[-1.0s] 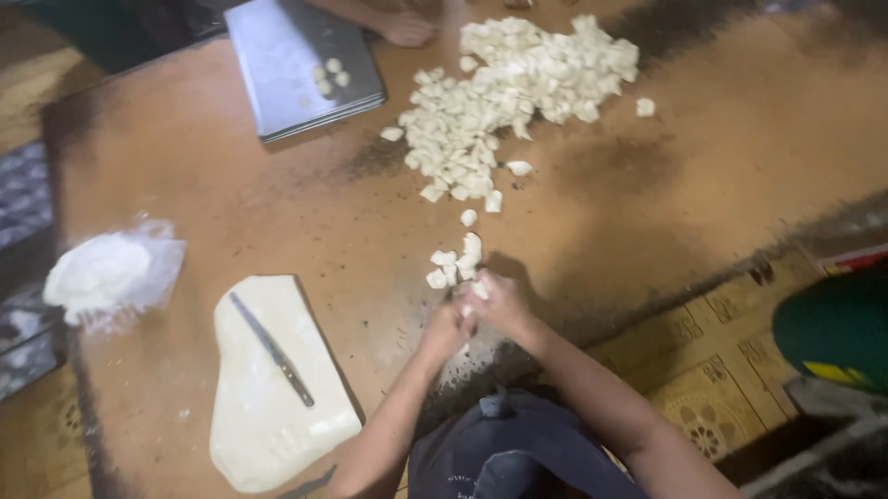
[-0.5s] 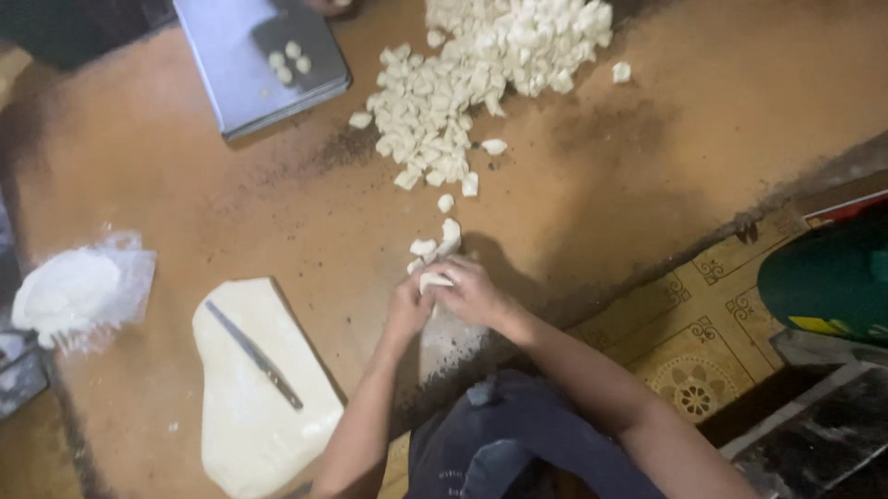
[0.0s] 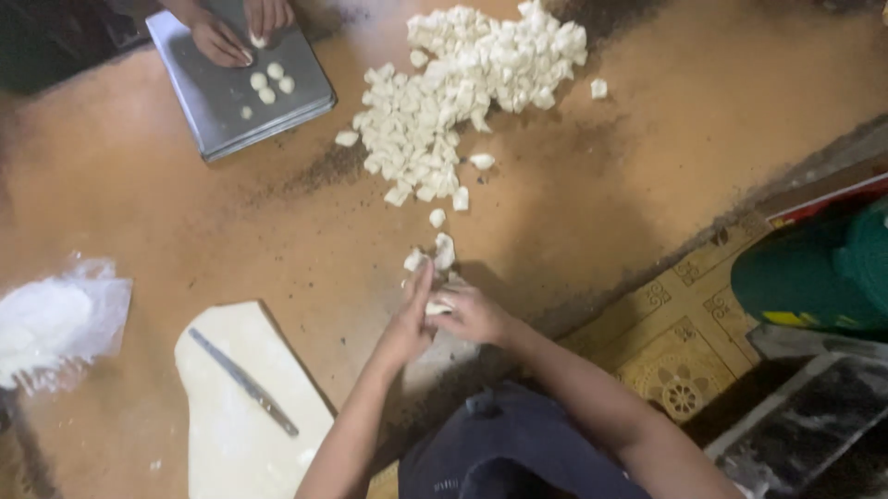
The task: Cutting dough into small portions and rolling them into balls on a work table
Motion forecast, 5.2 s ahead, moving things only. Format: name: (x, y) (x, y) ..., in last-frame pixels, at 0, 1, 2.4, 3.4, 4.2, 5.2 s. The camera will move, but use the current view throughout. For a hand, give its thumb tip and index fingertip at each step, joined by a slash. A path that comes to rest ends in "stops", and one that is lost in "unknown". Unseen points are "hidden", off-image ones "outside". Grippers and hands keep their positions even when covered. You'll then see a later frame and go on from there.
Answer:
long knife: (244, 383) (244, 383) (244, 383) (241, 377) (291, 410) (271, 415)
short dough strip: (438, 306) (468, 324) hidden hidden hidden hidden
left hand: (431, 325)/(429, 257) (481, 322)/(473, 329) (463, 352)/(449, 337) outside (213, 478)/(201, 456) (211, 482)/(196, 457)
right hand: (421, 314)/(418, 298) (446, 280)/(462, 274) (499, 268)/(497, 260) (258, 412)/(266, 386) (304, 466)/(303, 427) (281, 475)/(271, 431)

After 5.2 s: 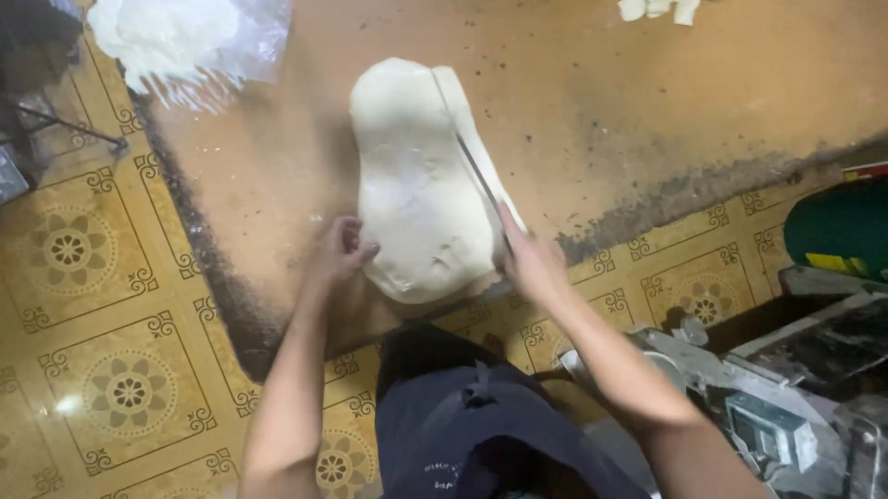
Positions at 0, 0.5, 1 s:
long knife: (486, 190) (485, 213) (432, 136)
right hand: (497, 249)/(486, 205) (496, 275)/(488, 224) (478, 214)/(455, 152)

